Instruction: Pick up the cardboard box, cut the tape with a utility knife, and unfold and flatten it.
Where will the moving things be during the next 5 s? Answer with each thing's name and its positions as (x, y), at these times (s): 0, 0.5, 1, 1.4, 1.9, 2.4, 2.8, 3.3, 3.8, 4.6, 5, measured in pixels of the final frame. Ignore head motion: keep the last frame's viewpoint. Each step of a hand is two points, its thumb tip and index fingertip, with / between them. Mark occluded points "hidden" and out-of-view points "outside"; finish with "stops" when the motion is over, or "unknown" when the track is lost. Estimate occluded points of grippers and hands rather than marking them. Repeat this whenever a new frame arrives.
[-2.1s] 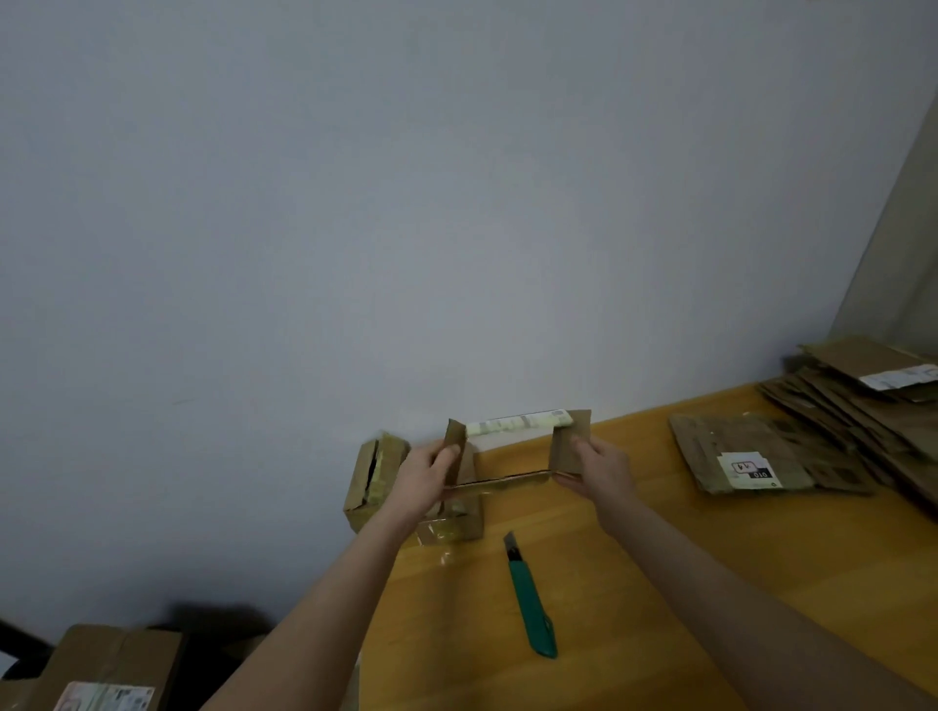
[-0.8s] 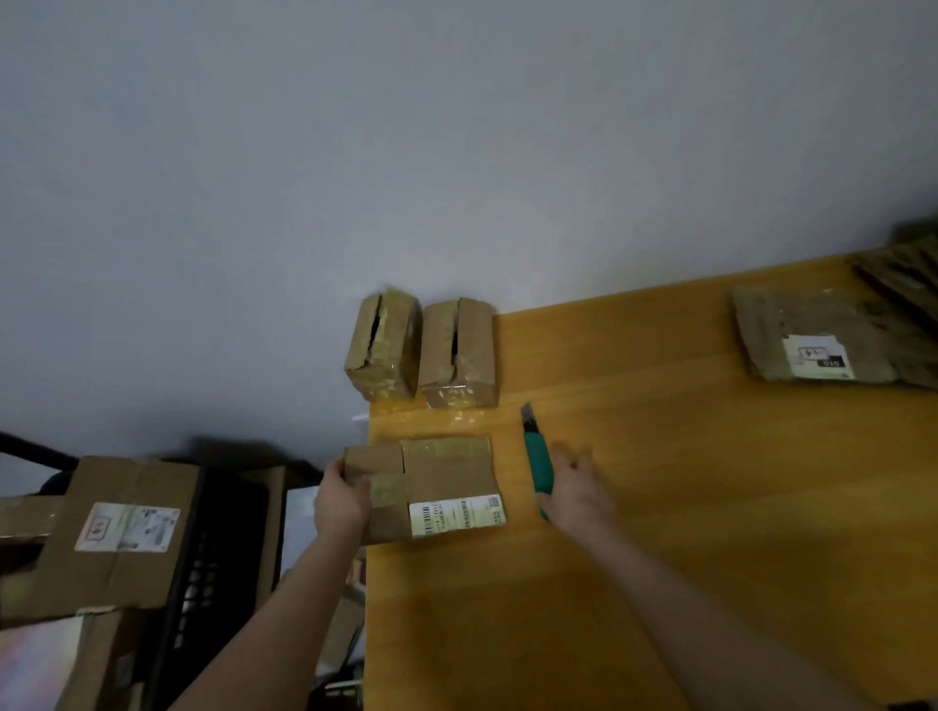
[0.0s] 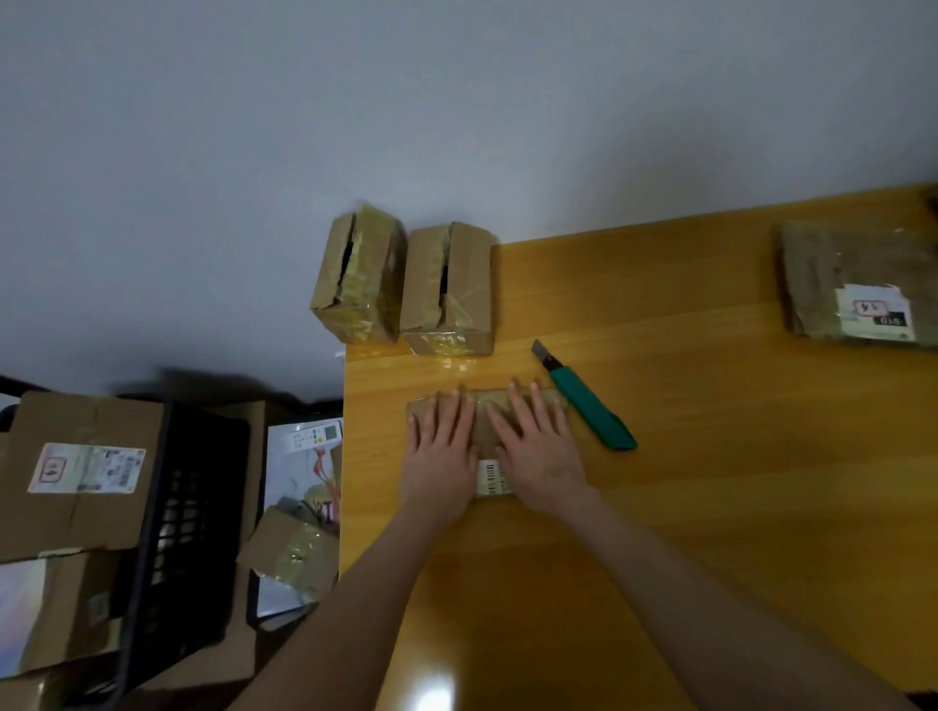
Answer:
small cardboard box with narrow barcode label: (488, 440) (490, 449) (495, 444) (495, 436) (703, 401) outside (885, 318) (906, 319) outside stops
left hand: (476, 439)/(467, 392) (485, 449)/(469, 406) (449, 455)/(423, 399) (449, 443)/(417, 407) (675, 404)/(643, 406) outside/(919, 326) (894, 288)/(867, 278) outside/(920, 279) (836, 451)/(805, 386) (440, 352)/(399, 329) (457, 334)/(413, 323)
right hand: (492, 442)/(490, 394) (489, 446)/(491, 400) (533, 456)/(544, 406) (559, 455)/(571, 446) (872, 445)/(864, 428) outside outside outside outside/(922, 380) (503, 375)/(511, 337) (468, 334)/(488, 313)

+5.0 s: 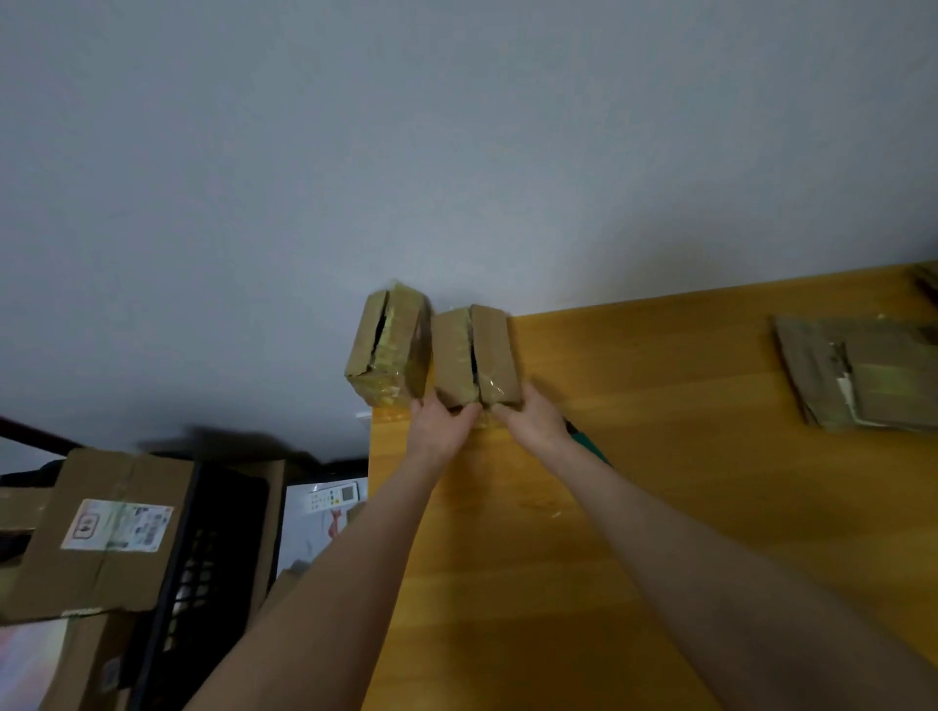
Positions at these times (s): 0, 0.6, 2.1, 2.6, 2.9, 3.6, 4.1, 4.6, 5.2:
green utility knife: (583, 443) (583, 443) (580, 479) (573, 470) (566, 471) (572, 494) (598, 503) (548, 483) (545, 435)
cardboard box with red-stamped white label: (476, 359) (489, 423) (478, 449) (471, 454) (473, 455) (474, 455) (490, 493) (489, 473) (487, 415)
left hand: (478, 399)/(437, 387) (428, 374)/(444, 392) (497, 505)/(476, 404) (479, 515)/(479, 406) (480, 514)/(478, 407) (479, 515)/(480, 409) (501, 498)/(457, 425) (460, 455)/(448, 436) (458, 415)/(450, 392)
right hand: (488, 399)/(507, 380) (534, 416)/(528, 426) (583, 468)/(584, 464) (579, 478)/(569, 443) (577, 478)/(566, 442) (589, 506)/(573, 483) (587, 488)/(589, 490) (539, 468)/(544, 465) (527, 418)/(546, 363)

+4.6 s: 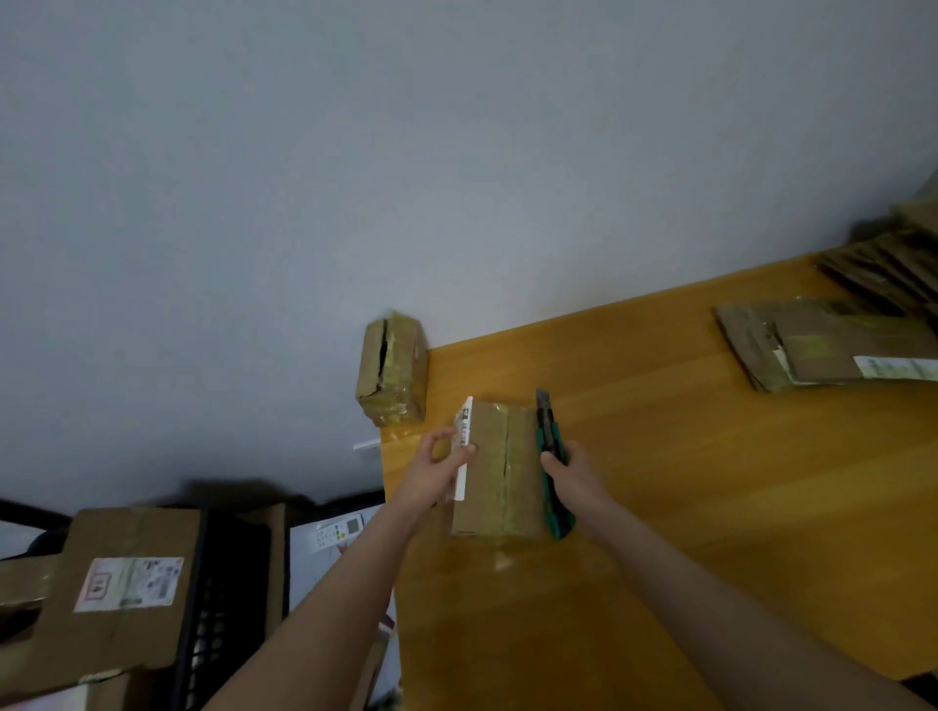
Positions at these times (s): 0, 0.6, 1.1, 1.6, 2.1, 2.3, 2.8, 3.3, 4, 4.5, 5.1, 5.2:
green utility knife: (553, 465) (557, 422) (567, 452) (599, 441) (564, 458) (572, 466) (596, 496) (607, 510) (608, 484) (553, 456) (579, 539) (579, 539)
cardboard box with red-stamped white label: (497, 469) (492, 418) (506, 406) (464, 364) (486, 458) (486, 468) (487, 466) (486, 470) (468, 489) (475, 518) (471, 460) (474, 438)
left hand: (475, 448)/(459, 436) (471, 409)/(459, 393) (494, 398)/(481, 386) (455, 355)/(397, 326) (469, 485)/(442, 475) (484, 487)/(444, 417) (518, 518)/(513, 417) (519, 520)/(512, 422) (514, 498)/(462, 423) (478, 497)/(423, 455) (469, 450)/(428, 406) (477, 427)/(433, 388)
right hand: (543, 451)/(546, 450) (533, 400)/(540, 354) (538, 425)/(531, 397) (574, 423)/(573, 431) (545, 443)/(549, 447) (549, 450)/(554, 457) (572, 491)/(568, 461) (579, 507)/(564, 470) (581, 473)/(595, 452) (494, 483)/(508, 489) (488, 445)/(498, 459) (489, 425)/(500, 418)

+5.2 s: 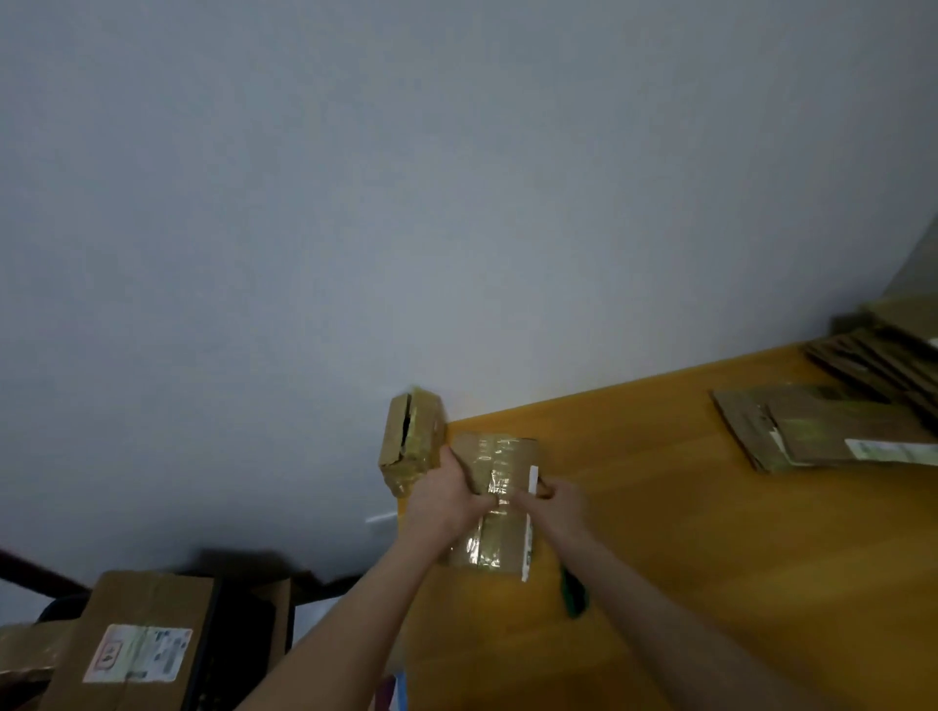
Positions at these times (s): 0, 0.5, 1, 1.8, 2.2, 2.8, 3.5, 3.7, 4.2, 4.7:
cardboard box with red-stamped white label: (491, 504) (533, 479) (546, 475) (533, 461) (536, 496) (541, 457) (537, 464) (562, 470) (544, 459) (566, 466)
left hand: (494, 494)/(454, 457) (509, 454)/(481, 438) (517, 442)/(518, 461) (470, 431)/(480, 438) (522, 442)/(520, 463) (491, 442)/(430, 421) (455, 438)/(475, 440) (491, 472)/(500, 447) (498, 427)/(505, 419) (510, 465)/(539, 461)
right hand: (505, 493)/(515, 486) (534, 468)/(556, 432) (562, 462)/(611, 426) (602, 447)/(593, 446) (559, 495)/(590, 413) (604, 435)/(598, 462) (649, 430)/(605, 450) (617, 448)/(598, 464) (609, 444)/(599, 432) (583, 452)/(605, 458)

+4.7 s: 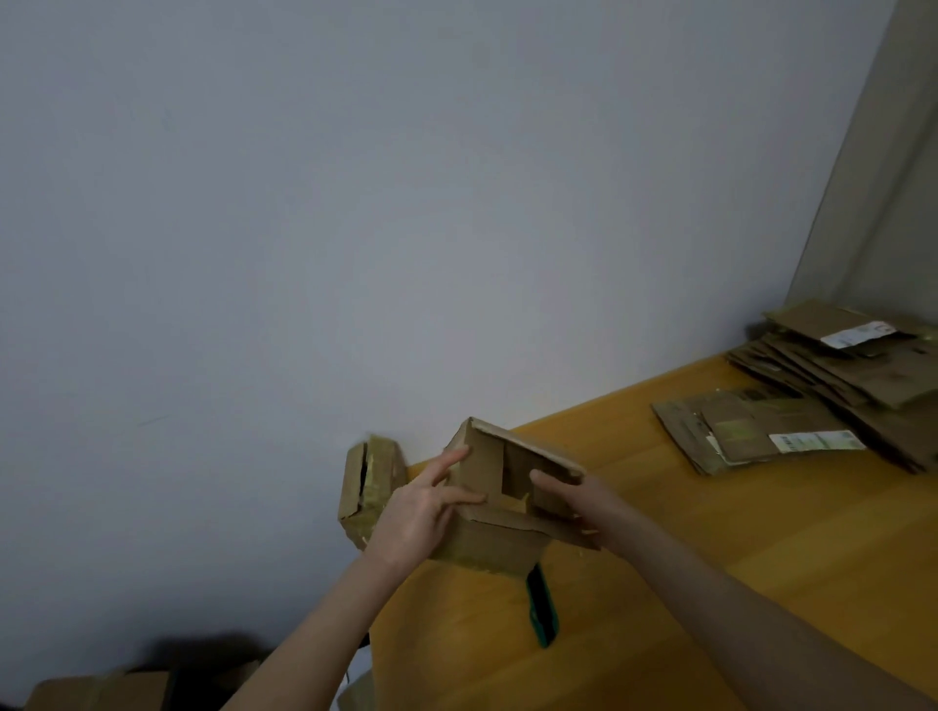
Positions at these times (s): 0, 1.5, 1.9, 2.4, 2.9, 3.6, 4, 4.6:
green utility knife: (541, 601) (541, 601) (541, 601) (524, 570) (546, 528) (566, 547) stops
cardboard box with red-stamped white label: (511, 495) (507, 499) (474, 514) (412, 629) (481, 597) stops
left hand: (458, 501)/(484, 494) (417, 497)/(440, 485) (402, 526)/(392, 532) (340, 635)/(324, 627) (415, 606)/(387, 598) (471, 595)/(454, 559) (474, 597)/(455, 566) (463, 608)/(435, 564)
right hand: (525, 479)/(549, 483) (569, 462)/(560, 484) (539, 504)/(537, 496) (533, 585)/(548, 569) (556, 547)/(565, 526) (484, 584)/(484, 543) (484, 586)/(485, 543) (512, 587)/(510, 538)

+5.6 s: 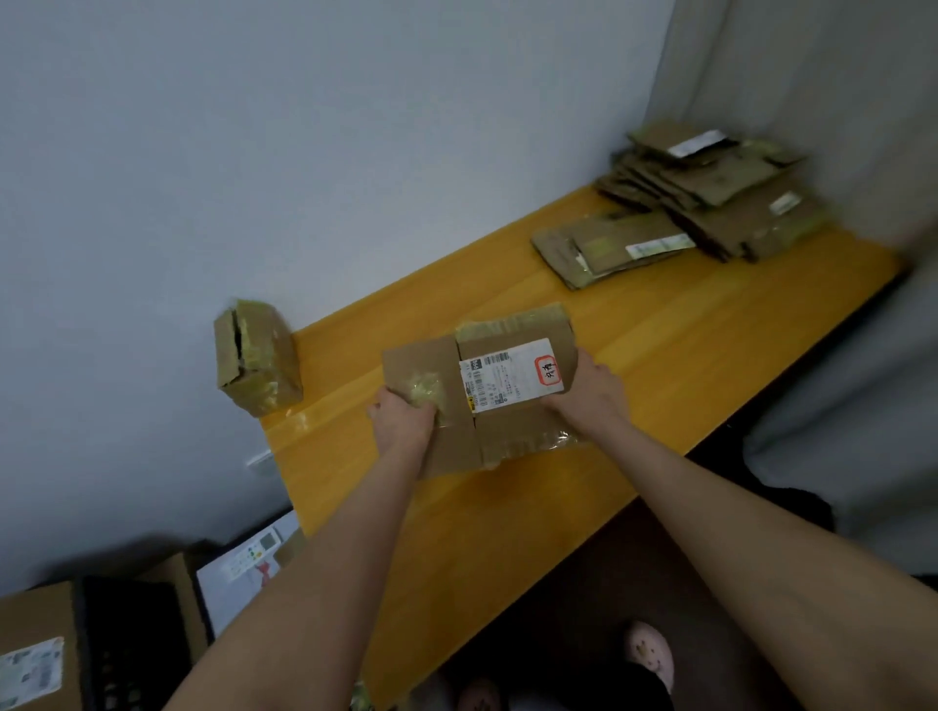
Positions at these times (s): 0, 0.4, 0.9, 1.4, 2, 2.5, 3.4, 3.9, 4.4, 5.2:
cardboard box with red-stamped white label: (481, 391) (591, 347) (646, 270) (675, 178) (681, 188) (680, 158) stops
cardboard box wrapped in yellow tape: (258, 356) (258, 356) (258, 356) (258, 356) (258, 356) (258, 356) (258, 356) (257, 357) (263, 360) (383, 361)
left hand: (432, 402)/(394, 393) (591, 347)/(546, 337) (673, 250)/(631, 246) (683, 137)/(658, 122) (708, 146)/(683, 130) (675, 202)/(646, 171) (444, 405)/(400, 380) (306, 373)/(245, 357) (287, 356)/(225, 334) (340, 349)/(347, 358)
right hand: (538, 390)/(580, 352) (702, 334)/(743, 296) (770, 234)/(807, 194) (779, 125)/(800, 93) (743, 144)/(743, 129) (697, 169)/(684, 143) (465, 359)/(451, 331) (359, 366)/(352, 342) (373, 372)/(374, 338) (384, 326)/(399, 340)

